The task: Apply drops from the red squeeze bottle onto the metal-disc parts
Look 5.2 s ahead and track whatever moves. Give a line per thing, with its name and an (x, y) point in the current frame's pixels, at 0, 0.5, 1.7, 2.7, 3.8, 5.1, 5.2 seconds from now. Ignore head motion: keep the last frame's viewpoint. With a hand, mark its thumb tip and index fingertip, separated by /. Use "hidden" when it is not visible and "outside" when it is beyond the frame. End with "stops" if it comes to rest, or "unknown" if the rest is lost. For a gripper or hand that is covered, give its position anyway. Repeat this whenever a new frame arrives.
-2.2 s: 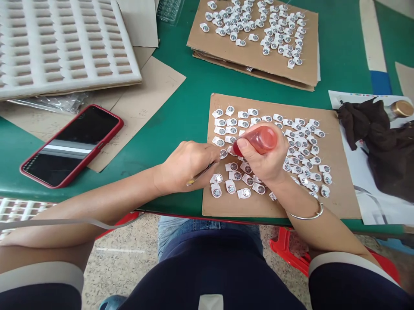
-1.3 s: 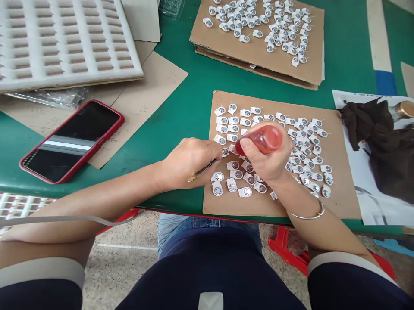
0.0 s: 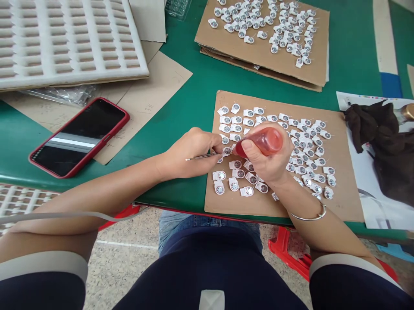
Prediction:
red squeeze bottle: (262, 142) (260, 142) (378, 100) (321, 123) (276, 132) stops
thin metal pick with yellow end: (204, 156) (203, 154) (199, 140) hidden (227, 187) stops
left hand: (216, 156)/(217, 159) (216, 155)/(216, 158) (225, 147)/(223, 148) unknown
right hand: (241, 143)/(252, 135) (239, 144)/(251, 136) (400, 77)/(355, 91) (315, 113)/(306, 115) (256, 130)/(264, 127) stops

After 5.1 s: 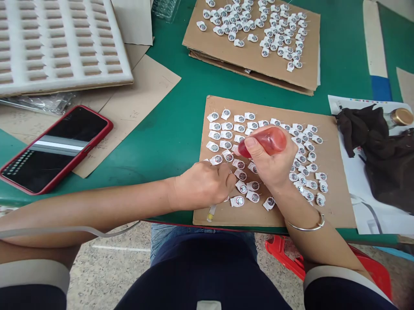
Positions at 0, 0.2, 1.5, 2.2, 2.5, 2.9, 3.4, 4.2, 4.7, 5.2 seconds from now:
red squeeze bottle: (264, 142) (265, 142) (267, 147) (272, 147) (268, 148) (267, 149) (265, 151) (264, 152) (262, 153) (260, 155)
thin metal pick with yellow end: (215, 201) (216, 202) (210, 178) (207, 163) (207, 163) (206, 160) (206, 159) (204, 151) stops
left hand: (226, 176)/(221, 182) (225, 176)/(221, 182) (219, 169)/(219, 172) (216, 163)/(221, 166) (217, 163)/(221, 165) (219, 163)/(219, 165) (217, 161)/(217, 165) (218, 158)/(220, 160) stops
right hand: (244, 140)/(253, 137) (245, 140)/(254, 137) (243, 147)/(255, 144) (252, 144)/(260, 143) (246, 147)/(256, 143) (245, 148)/(256, 144) (243, 150)/(254, 146) (243, 152)/(251, 148) (240, 152)/(250, 147) (239, 153)/(248, 148)

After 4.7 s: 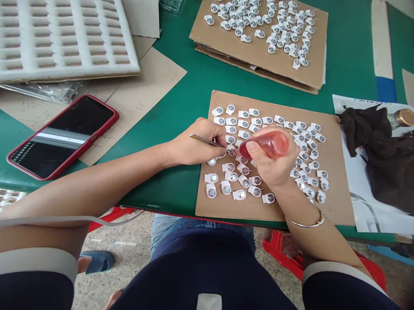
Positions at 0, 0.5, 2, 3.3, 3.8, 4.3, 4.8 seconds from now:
red squeeze bottle: (267, 146) (265, 147) (340, 115) (304, 121) (281, 127) stops
thin metal pick with yellow end: (208, 141) (208, 140) (214, 175) (230, 174) (234, 185) stops
left hand: (222, 150)/(223, 152) (221, 149)/(224, 151) (229, 159)/(226, 164) (235, 158)/(235, 162) (241, 161)/(237, 167) stops
right hand: (245, 144)/(255, 139) (244, 145)/(253, 140) (355, 98)/(332, 100) (291, 113)/(288, 116) (261, 125)/(267, 125) stops

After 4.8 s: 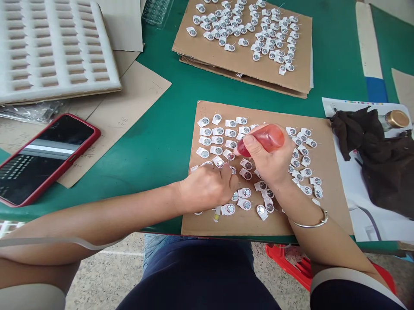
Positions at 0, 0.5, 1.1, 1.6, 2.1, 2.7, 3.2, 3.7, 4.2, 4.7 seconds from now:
red squeeze bottle: (262, 139) (264, 138) (267, 138) (267, 140) (302, 131) (277, 158) (273, 158) stops
thin metal pick with yellow end: (220, 203) (220, 203) (220, 201) (218, 197) (211, 175) (209, 176) (208, 176) (208, 173) (208, 170) (207, 168)
left hand: (228, 177)/(224, 183) (227, 177)/(224, 182) (223, 175)/(223, 182) (224, 177)/(223, 180) (219, 167)/(222, 169) stops
right hand: (242, 138)/(250, 136) (244, 135)/(251, 135) (248, 134)/(257, 135) (246, 137)/(256, 138) (273, 133)/(278, 125) (263, 155)/(266, 148) (258, 154)/(264, 148) (257, 156)/(262, 149) stops

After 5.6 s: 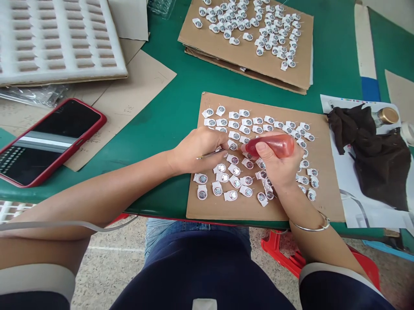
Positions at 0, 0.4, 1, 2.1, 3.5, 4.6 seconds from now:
red squeeze bottle: (270, 146) (269, 146) (322, 128) (270, 107) (244, 122) (246, 120)
thin metal pick with yellow end: (212, 153) (211, 153) (209, 134) (201, 158) (216, 184) (216, 184)
left hand: (219, 153)/(224, 155) (220, 152)/(225, 154) (226, 136)/(226, 139) (211, 150)/(213, 151) (220, 160)/(218, 167) (219, 159)/(216, 166)
right hand: (256, 145)/(260, 139) (255, 144)/(260, 139) (314, 121)/(304, 116) (251, 100)/(253, 108) (226, 123)/(233, 122) (229, 118)/(233, 119)

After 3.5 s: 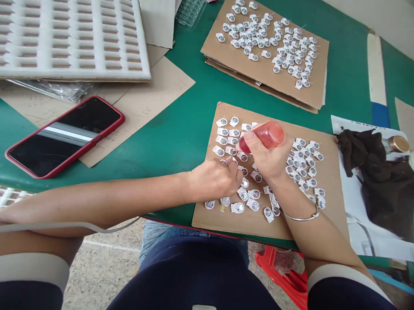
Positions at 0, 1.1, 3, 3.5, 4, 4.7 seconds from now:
red squeeze bottle: (262, 137) (264, 135) (283, 142) (277, 147) (275, 149) (274, 151)
thin metal pick with yellow end: (226, 195) (227, 194) (214, 166) (215, 169) (214, 168) (214, 160)
left hand: (233, 171)/(229, 177) (232, 169)/(228, 176) (225, 162)/(226, 163) (227, 163)/(227, 164) (226, 162)/(227, 163) (226, 159)/(226, 161)
right hand: (244, 135)/(249, 135) (247, 131)/(250, 132) (266, 137)/(269, 134) (259, 141)/(263, 142) (257, 145)/(262, 143) (257, 147)/(261, 146)

